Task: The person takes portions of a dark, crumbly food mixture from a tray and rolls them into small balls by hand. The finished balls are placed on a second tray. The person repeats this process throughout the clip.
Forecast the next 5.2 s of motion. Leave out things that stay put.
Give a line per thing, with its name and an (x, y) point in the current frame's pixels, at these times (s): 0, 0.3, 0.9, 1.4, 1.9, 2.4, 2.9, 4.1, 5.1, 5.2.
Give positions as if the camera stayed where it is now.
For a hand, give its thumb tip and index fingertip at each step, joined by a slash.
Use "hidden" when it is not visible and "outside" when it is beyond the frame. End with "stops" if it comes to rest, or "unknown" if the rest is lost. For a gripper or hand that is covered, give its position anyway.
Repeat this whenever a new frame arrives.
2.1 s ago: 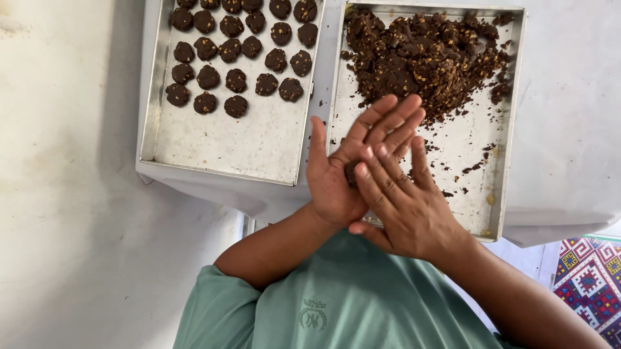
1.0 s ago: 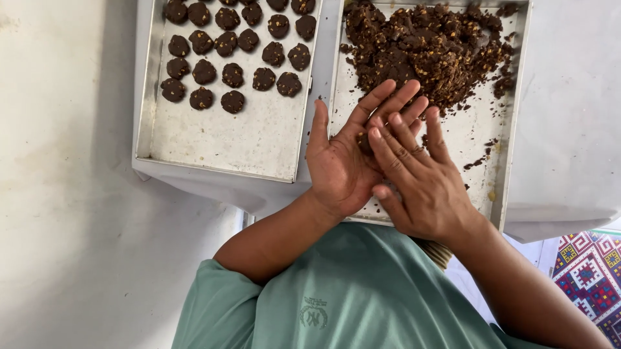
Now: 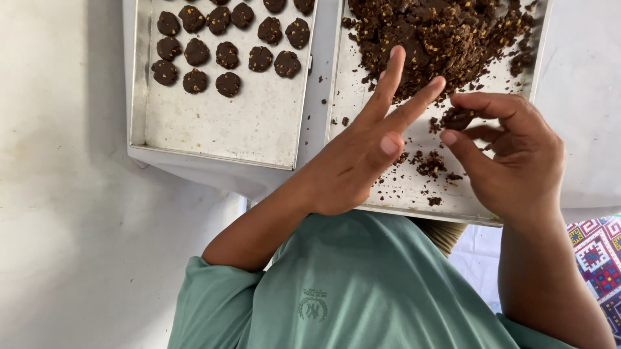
dark nutty dough ball: (456, 118) (425, 130) hidden hidden hidden (403, 142) (419, 154) (441, 146) (451, 135) (445, 133)
left hand: (395, 140)/(435, 83) (345, 108)/(402, 76) (318, 104)/(380, 89) (314, 111)/(380, 97) (306, 105)/(370, 88) (327, 94)/(398, 96) (339, 88)/(400, 92) (322, 87)/(388, 106) (316, 94)/(382, 112) (319, 96)/(383, 113)
right hand: (446, 132)/(461, 101) (428, 143)/(434, 106) (402, 145)/(381, 133) (387, 148)/(365, 137) (398, 186)/(369, 172) (417, 137)/(403, 123) (424, 131)/(397, 134) (441, 133)/(441, 143) (453, 128)/(430, 139) (467, 123)/(432, 135)

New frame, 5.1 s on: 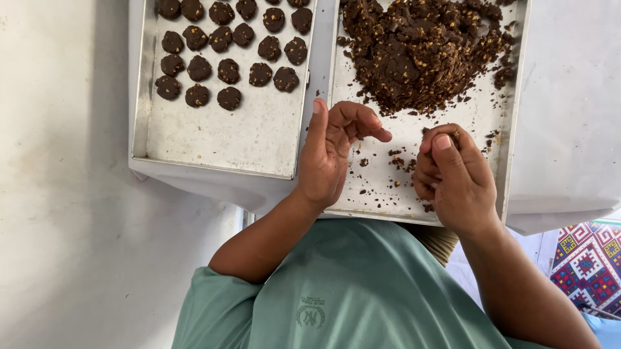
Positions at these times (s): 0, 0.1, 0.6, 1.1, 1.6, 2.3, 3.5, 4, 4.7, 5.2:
dark nutty dough ball: (441, 143) (436, 142) (433, 148) (364, 153) (373, 156) (372, 157) (357, 163) (358, 156) (353, 154) (359, 163)
left hand: (314, 106)/(376, 122) (317, 107)/(377, 123) (345, 101)/(405, 110) (328, 99)/(384, 109) (324, 103)/(401, 87) (319, 102)/(392, 88) (311, 109)/(388, 101) (303, 93)/(381, 54) (308, 98)/(379, 64) (305, 95)/(376, 64)
right hand: (443, 137)/(422, 147) (456, 132)/(423, 143) (448, 142)/(419, 141) (405, 190)/(396, 143) (388, 183)/(379, 149) (376, 168)/(388, 136) (362, 209)/(359, 162) (369, 220)/(377, 158) (363, 201)/(354, 159) (363, 169)/(366, 153)

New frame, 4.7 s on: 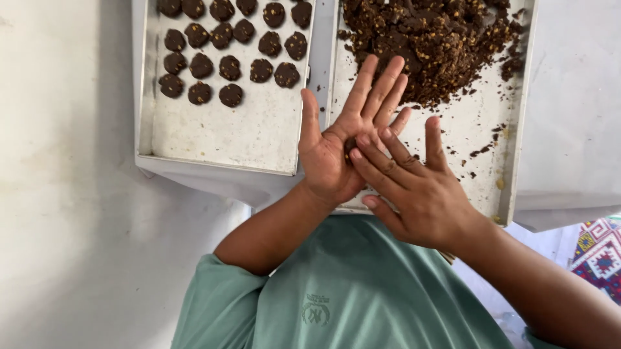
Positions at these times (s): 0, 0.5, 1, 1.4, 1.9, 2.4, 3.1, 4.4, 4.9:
dark nutty dough ball: (352, 149) (358, 158) (348, 154) (360, 169) (355, 159) (354, 164) (372, 143) (368, 159) (365, 161)
left hand: (305, 93)/(377, 56) (302, 90)/(374, 56) (292, 90)/(367, 54) (304, 91)/(394, 61) (289, 93)/(375, 53) (287, 94)/(377, 52) (312, 91)/(392, 71) (314, 104)/(395, 72) (308, 102)/(391, 72)
right hand: (364, 197)/(354, 154) (362, 164)/(365, 147) (358, 197)/(350, 150) (368, 210)/(355, 165) (354, 208)/(350, 156) (367, 186)/(359, 147) (387, 162)/(387, 124) (370, 174)/(352, 158) (367, 174)/(343, 158)

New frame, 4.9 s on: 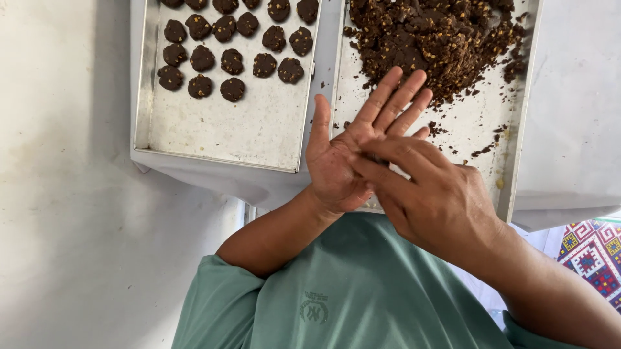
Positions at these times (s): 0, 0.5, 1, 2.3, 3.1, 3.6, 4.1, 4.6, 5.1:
dark nutty dough ball: (373, 159) (363, 160) (358, 158) (354, 160) (362, 158) (412, 149) (408, 151) (404, 152) (411, 155)
left hand: (316, 98)/(400, 70) (307, 98)/(386, 62) (276, 134)/(340, 59) (284, 114)/(358, 65) (337, 111)/(412, 87) (356, 100)/(402, 79) (353, 109)/(381, 97) (350, 114)/(377, 106) (351, 117)/(373, 111)
right hand: (375, 171)/(352, 155) (372, 172)/(354, 144) (366, 174)/(373, 148) (374, 168)/(365, 161) (376, 175)/(388, 122) (406, 148)/(411, 143) (391, 208)/(386, 150) (416, 166)/(407, 123) (413, 164)/(423, 146)

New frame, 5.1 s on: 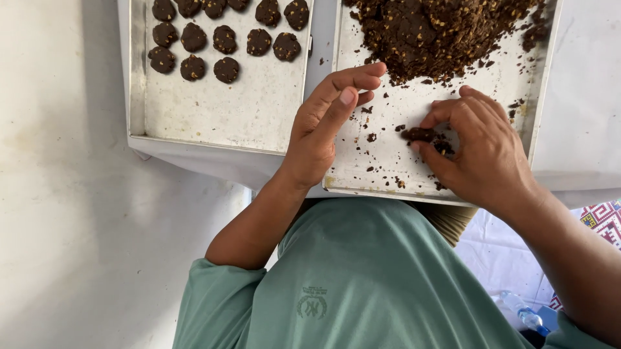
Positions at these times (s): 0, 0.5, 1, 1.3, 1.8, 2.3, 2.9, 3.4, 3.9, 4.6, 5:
dark nutty dough ball: (419, 135) (403, 140) (400, 141) (403, 137) (414, 152) (400, 148) (273, 79) (280, 79) stops
left hand: (351, 93)/(376, 86) (343, 92)/(368, 86) (318, 92)/(341, 72) (353, 109)/(354, 77) (400, 153)/(403, 108) (390, 150)/(394, 118) (270, 79)/(261, 61) (275, 89)/(268, 66) (276, 93)/(267, 74) (395, 163)/(392, 160) (409, 163)/(405, 162)
right hand: (422, 144)/(432, 124) (416, 162)/(408, 124) (400, 161)/(392, 124) (405, 149)/(400, 120) (406, 162)/(398, 123) (399, 166)/(406, 117) (401, 144)/(407, 111) (406, 134)/(410, 115) (429, 122)/(433, 109) (490, 48)/(484, 34) (473, 72)/(459, 68)

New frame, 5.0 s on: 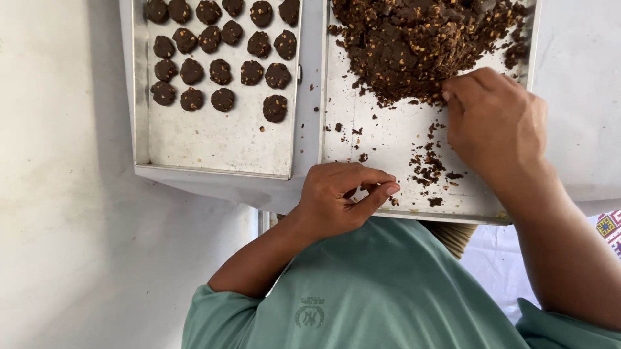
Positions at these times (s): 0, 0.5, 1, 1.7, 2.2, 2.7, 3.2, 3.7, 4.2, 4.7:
dark crumbly dough portion: hidden (424, 112) (421, 108) (422, 120) (416, 150) (419, 151) (409, 142) (409, 132) (409, 120) (430, 116)
left hand: (394, 187)/(391, 185) (394, 190)/(390, 188) (391, 188)/(390, 187) (390, 204)/(391, 195) (389, 199)/(391, 192) (377, 190)/(379, 186) (389, 201)/(387, 199) (386, 201)/(383, 201) (387, 196)/(382, 195) (392, 191)/(387, 190)
right hand: (458, 91)/(444, 87) (437, 104)/(432, 72) (410, 115)/(423, 79) (423, 116)/(422, 84) (408, 152)/(409, 128) (434, 154)/(430, 144) (430, 146)/(415, 138) (405, 154)/(388, 143) (413, 117)/(409, 102) (438, 121)/(430, 99)

